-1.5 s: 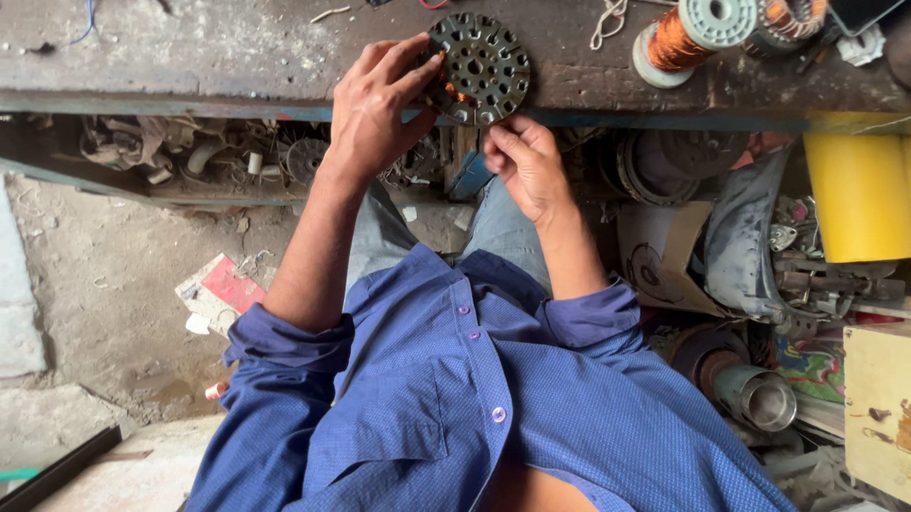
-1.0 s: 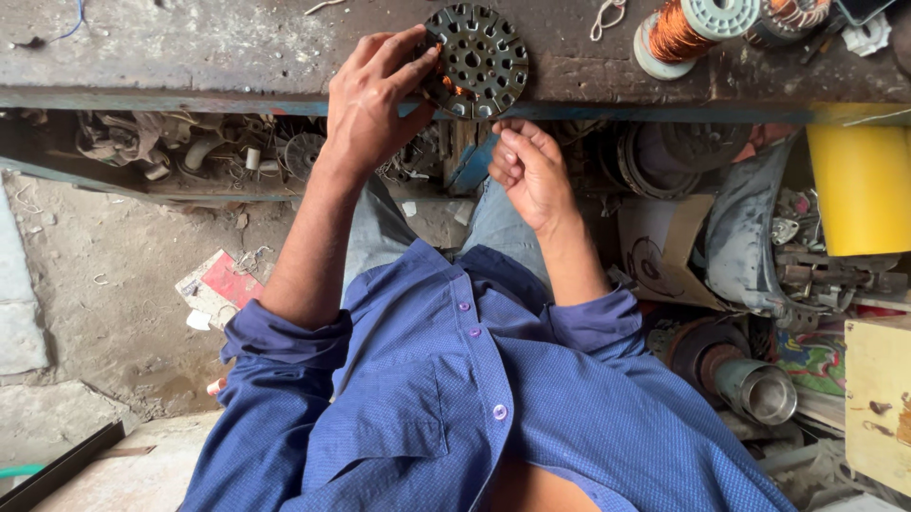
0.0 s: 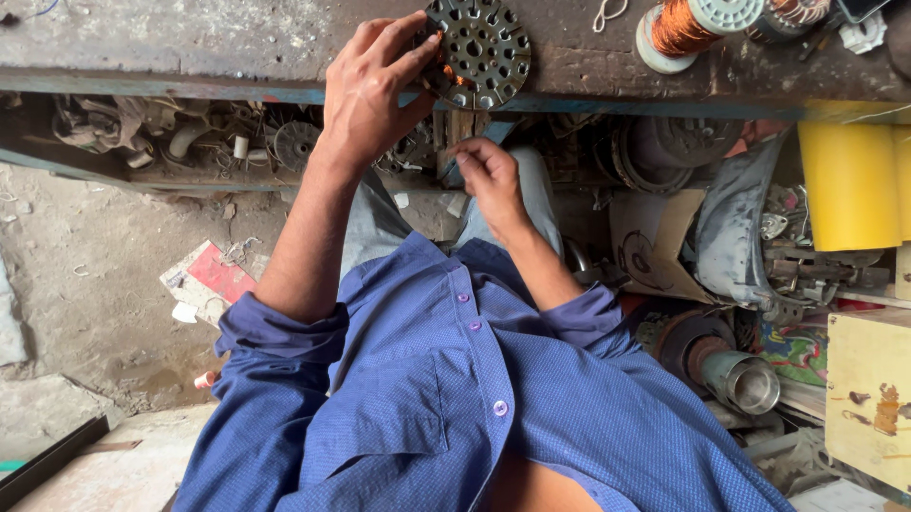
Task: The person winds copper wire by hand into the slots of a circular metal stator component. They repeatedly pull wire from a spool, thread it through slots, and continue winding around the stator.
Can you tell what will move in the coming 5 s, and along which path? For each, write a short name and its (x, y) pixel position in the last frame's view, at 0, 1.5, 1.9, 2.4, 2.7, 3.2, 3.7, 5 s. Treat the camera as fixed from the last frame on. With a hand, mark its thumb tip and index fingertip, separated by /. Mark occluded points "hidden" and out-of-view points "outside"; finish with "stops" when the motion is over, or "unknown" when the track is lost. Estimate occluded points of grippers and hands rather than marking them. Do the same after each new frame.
thin copper wire strand: (450, 149) (451, 169) (494, 151) (515, 141) (478, 129) (475, 116) (507, 108) (456, 154)
left hand: (425, 98)/(435, 39) (430, 96)/(439, 37) (429, 93)/(438, 33) (427, 92)/(437, 35) (427, 94)/(438, 37) (428, 97)/(435, 36) (427, 95)/(438, 34) (430, 163)/(438, 170)
right hand: (459, 158)/(453, 153) (464, 187)/(456, 179) (501, 164)/(495, 158) (545, 175)/(538, 171) (486, 203)/(487, 152) (484, 119)/(474, 118) (521, 124)/(507, 126) (454, 210)/(455, 180)

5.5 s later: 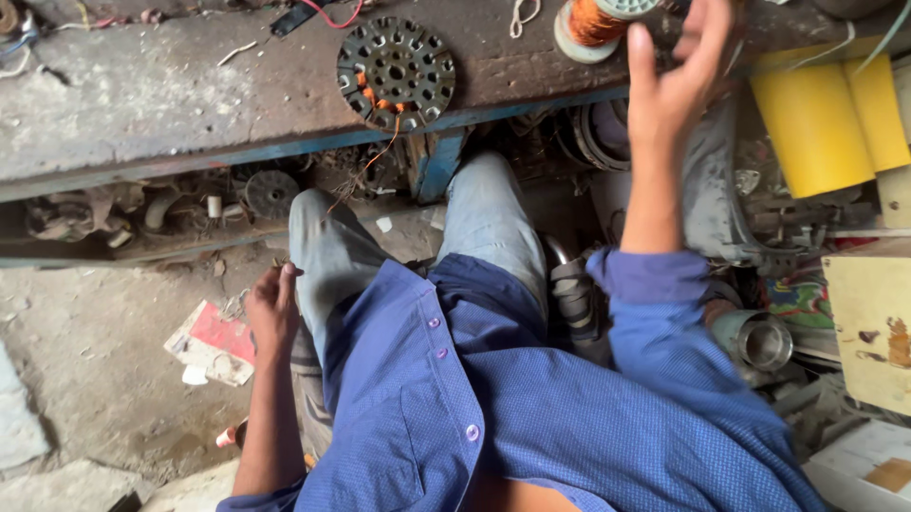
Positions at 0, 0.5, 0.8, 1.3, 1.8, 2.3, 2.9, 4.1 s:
white spool of copper wire: (601, 18) (626, 50) (646, 73) (658, 41) (536, 138) (513, 251) (552, 149) (533, 260)
thin copper wire strand: (342, 199) (375, 158) hidden hidden hidden hidden hidden hidden
left hand: (292, 266)/(297, 273) (411, 221)/(349, 155) (584, 171)/(573, 100) (515, 233)/(502, 234) (514, 233)/(503, 223) (471, 218)/(463, 209) (485, 250)/(476, 249) (438, 73)/(433, 77)

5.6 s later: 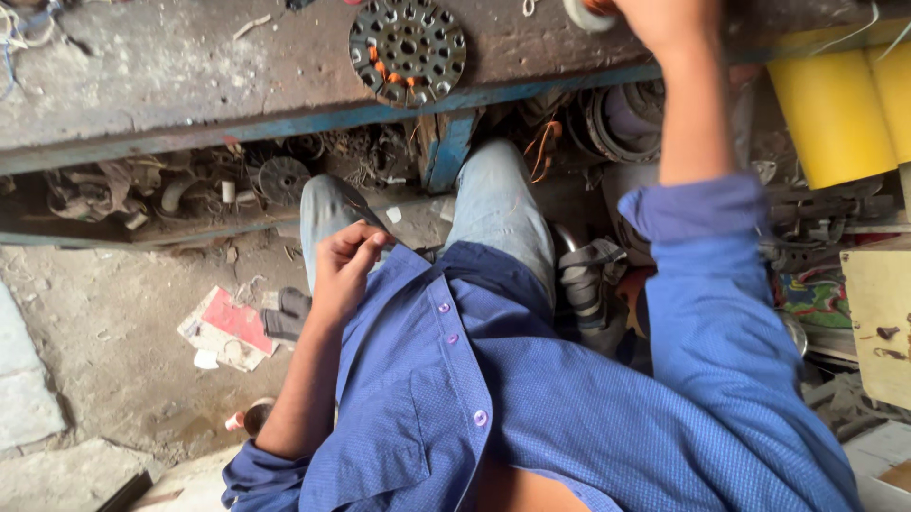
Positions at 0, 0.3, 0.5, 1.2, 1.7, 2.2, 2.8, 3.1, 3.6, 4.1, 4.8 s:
thin copper wire strand: (390, 239) (402, 242) (416, 244) (507, 169) (511, 182) (478, 191) (496, 191) (500, 191) (490, 198) (474, 190) (483, 200)
left hand: (382, 237)/(390, 246) (390, 244)/(398, 252) (402, 247)/(407, 252) (495, 175)/(501, 151) (481, 179)/(487, 169) (400, 162)/(404, 154) (443, 224)/(449, 206) (446, 196)/(461, 174) (442, 237)/(421, 232) (377, 151)/(390, 174) (392, 191)/(390, 175)

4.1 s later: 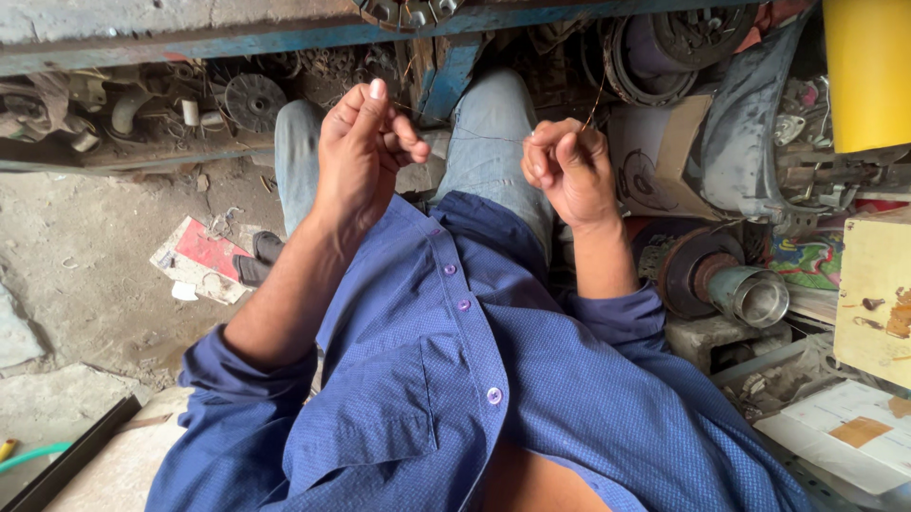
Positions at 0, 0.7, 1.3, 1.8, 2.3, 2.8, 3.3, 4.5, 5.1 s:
thin copper wire strand: (484, 138) (493, 151) (513, 147) (511, 145) (507, 132) (487, 130) (504, 155) (516, 166) (529, 137)
left hand: (371, 85)/(385, 114) (388, 135)/(386, 116) (472, 182)/(479, 172) (460, 148)/(476, 129) (454, 125)/(446, 126) (451, 109)/(458, 125) (491, 158)/(488, 157) (501, 175)/(500, 162) (487, 159)/(485, 156)
right hand: (575, 143)/(540, 147) (549, 130)/(524, 146) (574, 114)/(541, 128) (576, 119)/(542, 133) (576, 126)/(563, 124) (513, 159)/(512, 150) (525, 170)/(514, 150) (526, 143)/(529, 138) (544, 129)/(543, 126)

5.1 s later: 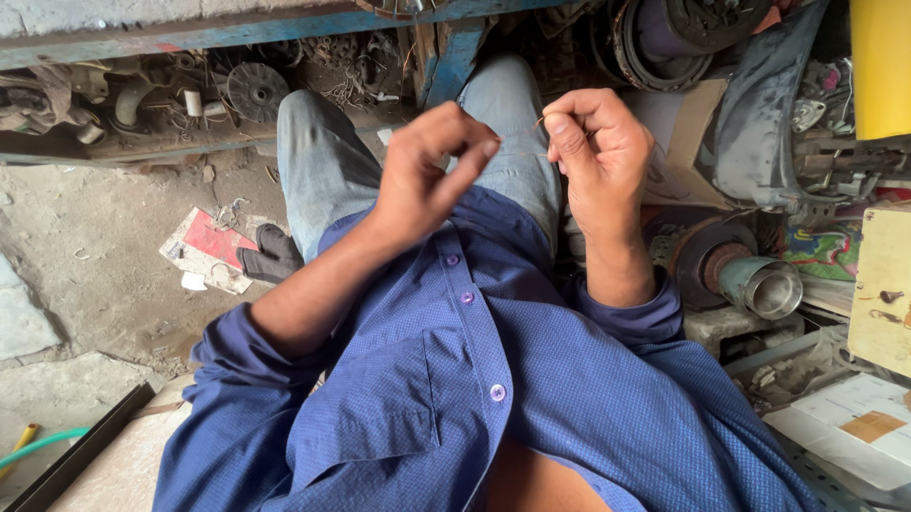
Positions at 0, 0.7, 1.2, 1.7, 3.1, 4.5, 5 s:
thin copper wire strand: (538, 124) (505, 141) (509, 132) (513, 104) (514, 135) (483, 115) (486, 115)
left hand: (494, 147)/(492, 144) (487, 150)/(486, 150) (482, 149)/(481, 147) (434, 113)/(437, 111) (414, 136)/(418, 131) (451, 76)/(453, 57) (471, 139)/(461, 108)
right hand: (553, 116)/(552, 112) (523, 145)/(525, 132) (546, 122)/(556, 116) (603, 109)/(622, 94) (609, 96)/(610, 92) (494, 140)/(482, 137) (505, 121)/(486, 121)

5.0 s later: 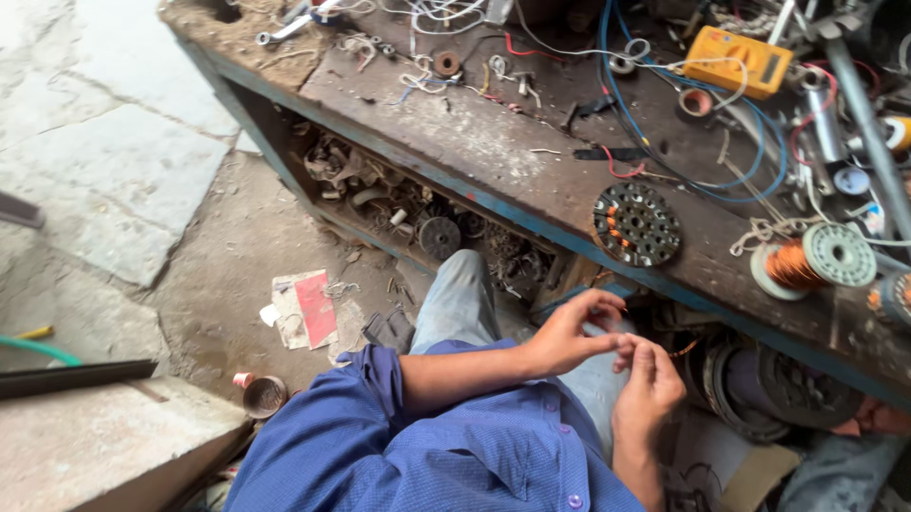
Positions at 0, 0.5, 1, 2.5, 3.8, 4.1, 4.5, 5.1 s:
thin copper wire strand: (633, 333) (630, 332) (637, 343) (676, 343) (682, 335) (692, 340) (679, 337) (649, 324)
left hand: (616, 339)/(619, 318) (624, 345)/(626, 349) (625, 351)/(629, 341) (664, 335)/(659, 340) (673, 332)/(668, 336) (679, 340)/(680, 344) (672, 332)/(669, 335) (632, 342)/(642, 334)
right hand: (645, 345)/(630, 337) (638, 338)/(631, 329) (647, 343)/(636, 344) (673, 342)/(693, 337) (713, 377)/(737, 380) (695, 338)/(705, 335) (692, 341)/(689, 337) (655, 332)/(652, 327)

